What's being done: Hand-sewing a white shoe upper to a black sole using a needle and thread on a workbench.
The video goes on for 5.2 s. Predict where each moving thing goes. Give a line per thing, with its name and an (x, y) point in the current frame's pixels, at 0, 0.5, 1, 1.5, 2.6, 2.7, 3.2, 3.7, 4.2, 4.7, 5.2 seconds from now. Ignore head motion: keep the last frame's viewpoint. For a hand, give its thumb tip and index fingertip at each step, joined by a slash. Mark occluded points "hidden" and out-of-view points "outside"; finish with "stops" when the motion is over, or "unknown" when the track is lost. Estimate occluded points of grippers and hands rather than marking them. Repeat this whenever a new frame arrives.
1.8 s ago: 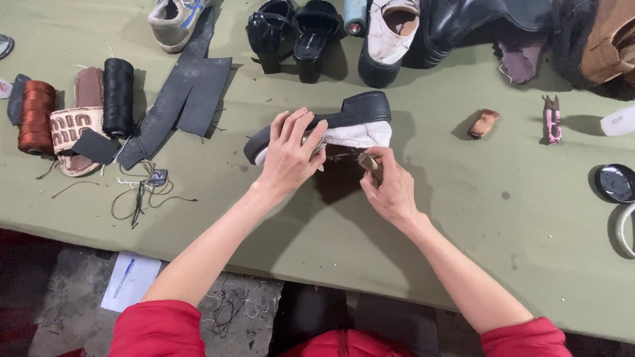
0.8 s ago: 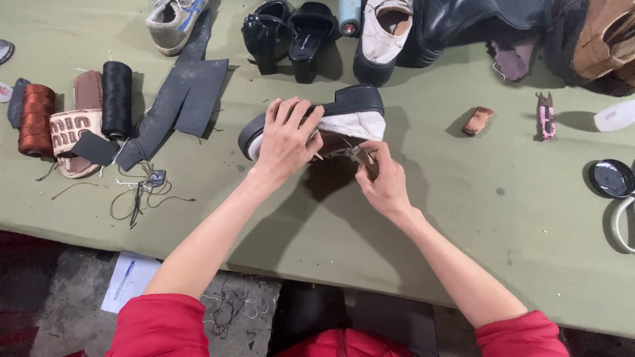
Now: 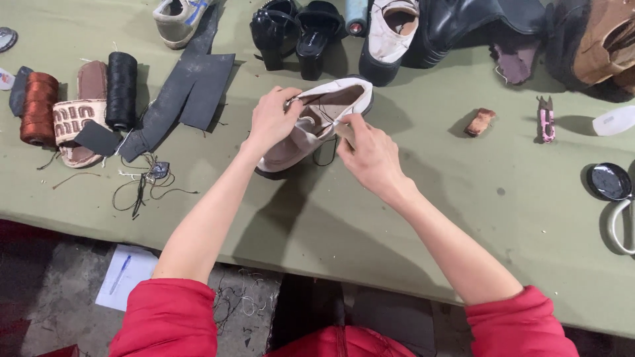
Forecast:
wooden-handled stitching awl: (343, 130) (334, 124) (335, 125) (330, 125) (330, 130) (332, 131) (325, 125) (338, 138) (341, 137) (339, 137) (335, 134)
dark sewing thread strand: (323, 151) (318, 152) (320, 153) (320, 154) (318, 112) (318, 113) hidden hidden hidden hidden (314, 104)
left hand: (299, 103)/(305, 98) (300, 104)/(305, 99) (301, 107)/(306, 100) (302, 108)/(306, 100) (305, 114)/(304, 104) (306, 113)/(304, 104) (308, 117)/(308, 107) (328, 124)/(320, 114) (322, 118)/(318, 114) (309, 109)/(310, 108) (307, 101)/(306, 102)
right hand: (345, 140)/(343, 125) (340, 137)/(337, 120) (341, 139)/(339, 120) (336, 137)/(336, 123) (333, 142)/(336, 134) (335, 136)/(335, 128) (327, 132)/(328, 119) (342, 142)/(341, 139) (347, 151)/(348, 139) (346, 148)/(349, 143) (341, 143)/(345, 137)

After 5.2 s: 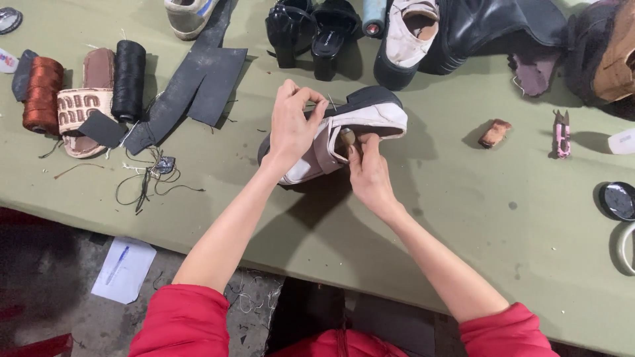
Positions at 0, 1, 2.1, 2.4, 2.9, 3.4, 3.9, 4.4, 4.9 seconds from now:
wooden-handled stitching awl: (348, 139) (354, 148) (357, 152) (361, 154) (359, 150) (357, 146) (356, 143) (355, 141) hidden
dark sewing thread strand: (329, 107) (337, 109) (339, 108) (340, 110) (322, 105) (307, 101) (290, 101) (313, 105) (337, 109)
left hand: (322, 103)/(321, 105) (329, 100)/(322, 106) (329, 99)/(322, 105) (331, 100)/(321, 107) (305, 97)/(296, 106) (262, 86)/(263, 97) (217, 87)/(226, 97) (219, 146)/(212, 146) (333, 112)/(333, 107)
right hand: (354, 148)/(358, 142) (353, 169)/(358, 163) (349, 170)/(363, 166) (347, 174)/(363, 170) (359, 175)/(366, 179) (362, 170)/(369, 174) (360, 169)/(368, 164) (359, 166)/(370, 152) (359, 164)/(368, 150)

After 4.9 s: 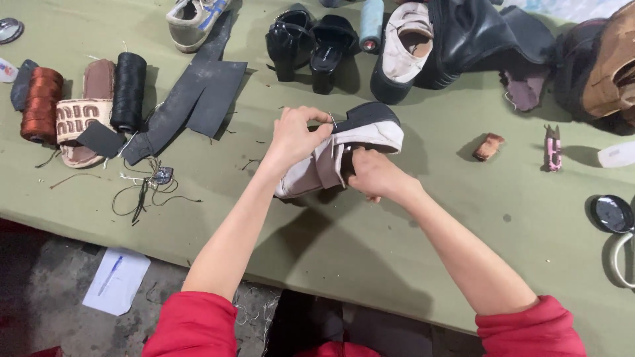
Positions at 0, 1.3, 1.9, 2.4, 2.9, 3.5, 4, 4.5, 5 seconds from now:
left hand: (329, 125)/(330, 120) (325, 115)/(319, 119) (320, 118)/(315, 122) (320, 116)/(317, 120) (322, 114)/(318, 119) (322, 114)/(318, 118) (322, 117)/(321, 118) (318, 114)/(315, 116) (308, 93)/(302, 108)
right hand: (354, 177)/(364, 162) (351, 182)/(360, 183) (350, 177)/(354, 180) (349, 180)/(357, 177) (355, 179)/(358, 177) (357, 181)/(367, 167) (358, 182)/(365, 184) (360, 182)/(367, 178) (360, 180)/(369, 177)

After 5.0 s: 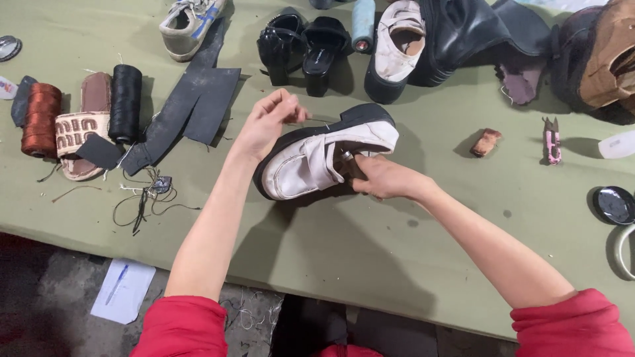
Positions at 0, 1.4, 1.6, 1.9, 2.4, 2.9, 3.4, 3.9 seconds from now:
wooden-handled stitching awl: (352, 164) (349, 162) (350, 164) (347, 166) (348, 171) (355, 175) (362, 173) (355, 174)
dark sewing thread strand: (316, 120) hidden hidden hidden (335, 151) (339, 153) (339, 152) (335, 143)
left hand: (299, 98)/(293, 114) (337, 156)/(311, 126) (333, 161)/(313, 128) (318, 148)/(311, 127) (316, 145)/(310, 126) (320, 150)/(313, 127) (319, 150)/(312, 118) (311, 139)/(306, 124)
right hand: (356, 181)/(365, 178) (350, 180)/(357, 178) (354, 184)/(359, 182) (347, 183)/(354, 182) (350, 189)/(357, 189) (358, 194)/(367, 191) (363, 190)/(373, 177) (354, 190)/(363, 193)

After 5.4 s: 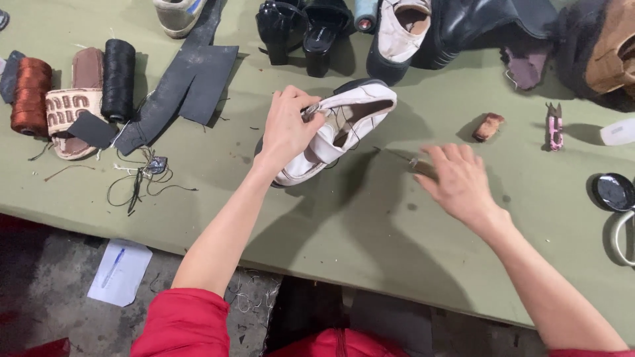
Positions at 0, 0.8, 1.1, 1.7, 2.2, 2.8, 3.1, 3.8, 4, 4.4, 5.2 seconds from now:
dark sewing thread strand: (342, 119) (336, 112) (332, 114) (322, 114) (326, 111) (330, 124) (333, 118) (329, 121) (331, 123) hidden hidden
left hand: (316, 119)/(318, 104) (322, 111)/(325, 97) (318, 117)/(321, 102) (310, 118)/(313, 103) (311, 119)/(314, 104) (318, 125)/(321, 108) (320, 126)/(323, 108) (320, 128)/(317, 115) (321, 129)/(318, 119) (324, 130)/(317, 118) (328, 133)/(321, 121)
right hand: (419, 175)/(423, 153) (341, 108)/(347, 111) (336, 113)/(344, 119) (325, 118)/(332, 115) (329, 112)/(337, 118) (331, 124)/(341, 122) (336, 120)/(344, 128) (335, 120)/(342, 125) (338, 124)/(342, 125) (338, 123)/(345, 125) (336, 125)/(344, 131)

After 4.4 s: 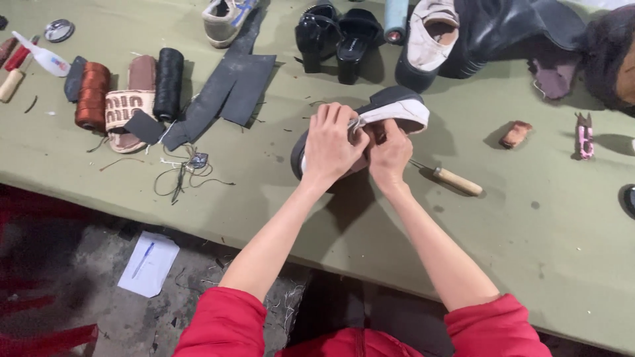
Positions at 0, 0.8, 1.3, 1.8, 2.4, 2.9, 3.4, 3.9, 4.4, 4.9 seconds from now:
left hand: (357, 132)/(352, 121) (361, 135)/(356, 124) (361, 136)/(356, 124) (360, 134)/(355, 124) (360, 136)/(356, 125) (335, 114)/(339, 110) (340, 118)/(336, 113) (343, 123)/(341, 117) (345, 122)/(343, 117) (351, 118)/(351, 113)
right hand: (368, 127)/(376, 130) (368, 129)/(374, 135) (369, 130)/(380, 135) (370, 129)/(377, 133) (365, 129)/(371, 136) (364, 126)/(372, 120) (357, 127)/(365, 116) (364, 121)/(369, 125) (367, 121)/(374, 125) (376, 125)/(377, 124)

